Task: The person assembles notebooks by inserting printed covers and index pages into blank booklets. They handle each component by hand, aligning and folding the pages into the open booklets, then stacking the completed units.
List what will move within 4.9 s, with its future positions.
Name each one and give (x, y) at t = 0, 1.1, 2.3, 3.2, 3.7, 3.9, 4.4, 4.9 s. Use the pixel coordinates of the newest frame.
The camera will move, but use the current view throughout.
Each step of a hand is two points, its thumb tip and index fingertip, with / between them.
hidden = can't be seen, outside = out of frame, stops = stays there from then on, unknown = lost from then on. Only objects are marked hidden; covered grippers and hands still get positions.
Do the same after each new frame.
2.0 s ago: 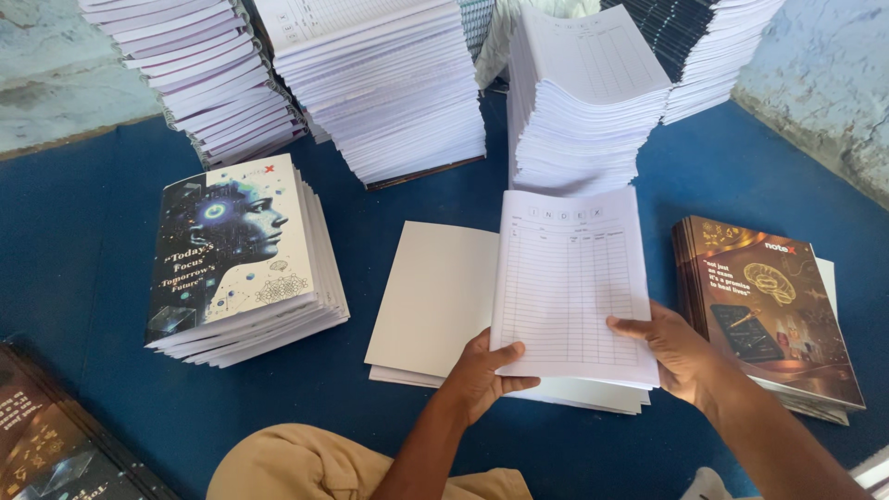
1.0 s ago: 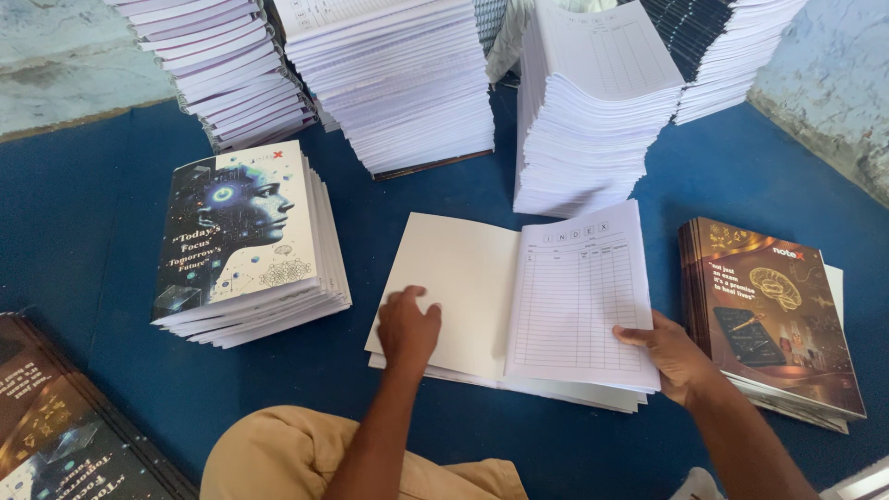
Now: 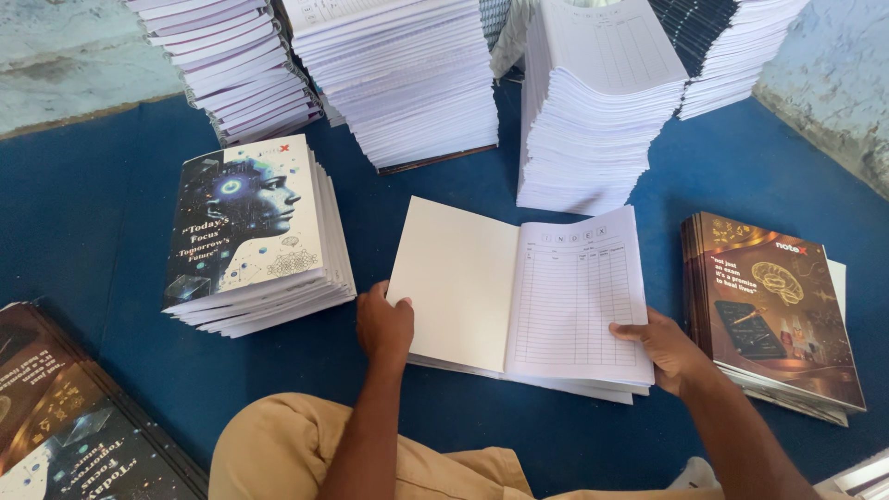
white index page booklet: (578, 299) (578, 299) (572, 301) (579, 300) (605, 304) (616, 307) hidden hidden
brown noteX notebook cover: (486, 294) (486, 286) (490, 275) (526, 274) (557, 275) (561, 277) (575, 286) (577, 293)
left hand: (405, 301)/(387, 285) (414, 285)/(404, 262) (480, 286)/(488, 292) (493, 297)/(510, 314) (516, 316)/(516, 317) (519, 326)/(519, 317) (516, 343)/(523, 319) (517, 347)/(526, 322)
right hand: (611, 327)/(614, 311) (611, 326)/(615, 309) (603, 324)/(609, 314) (599, 329)/(601, 315) (604, 331)/(606, 312) (609, 330)/(609, 313) (606, 335)/(597, 332) (653, 289)/(628, 312)

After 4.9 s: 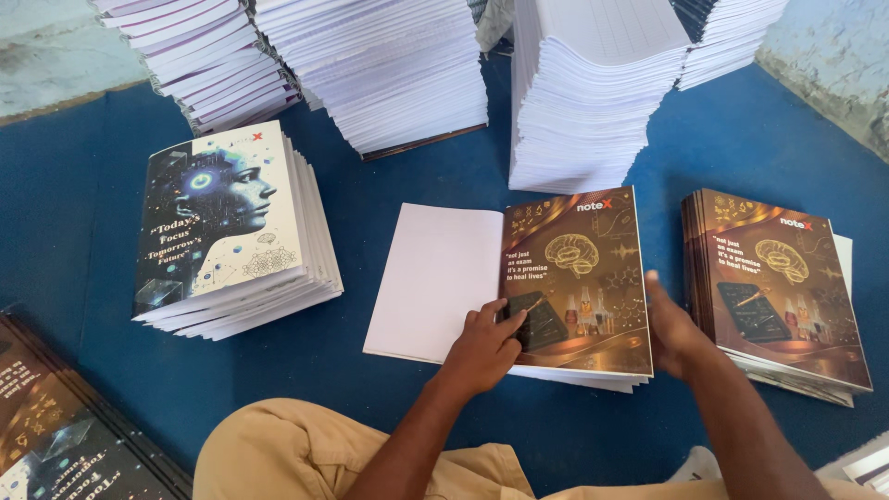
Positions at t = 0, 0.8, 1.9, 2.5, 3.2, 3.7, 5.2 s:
brown noteX notebook cover: (575, 285) (572, 288) (566, 287) (560, 283) (562, 291) (554, 282) (385, 194)
left hand: (513, 341)/(522, 314) (515, 341)/(521, 310) (516, 314)/(522, 317) (512, 315)/(518, 314) (505, 306)/(521, 319) (503, 313)/(512, 313) (320, 234)/(331, 235)
right hand: (654, 276)/(628, 299) (604, 315)/(612, 320) (597, 311)/(603, 323) (593, 312)/(619, 299) (608, 302)/(609, 293) (606, 299)/(601, 300) (597, 291)/(592, 309)

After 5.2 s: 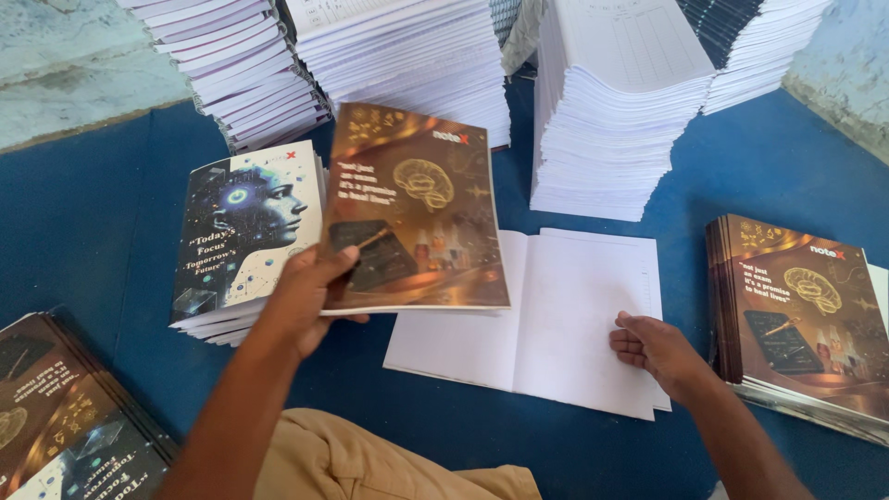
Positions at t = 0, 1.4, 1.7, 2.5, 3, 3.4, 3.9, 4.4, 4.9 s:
brown noteX notebook cover: (415, 211) (237, 211) (246, 220) (250, 226) (253, 228) (246, 218) stops
left hand: (352, 248)/(361, 249) (176, 249)/(185, 252) (192, 255)/(198, 261) (206, 267)/(181, 292) (208, 270)/(189, 297) (220, 245)/(182, 216) (327, 210)/(305, 179) (414, 259)/(401, 236) (464, 307)/(453, 284)

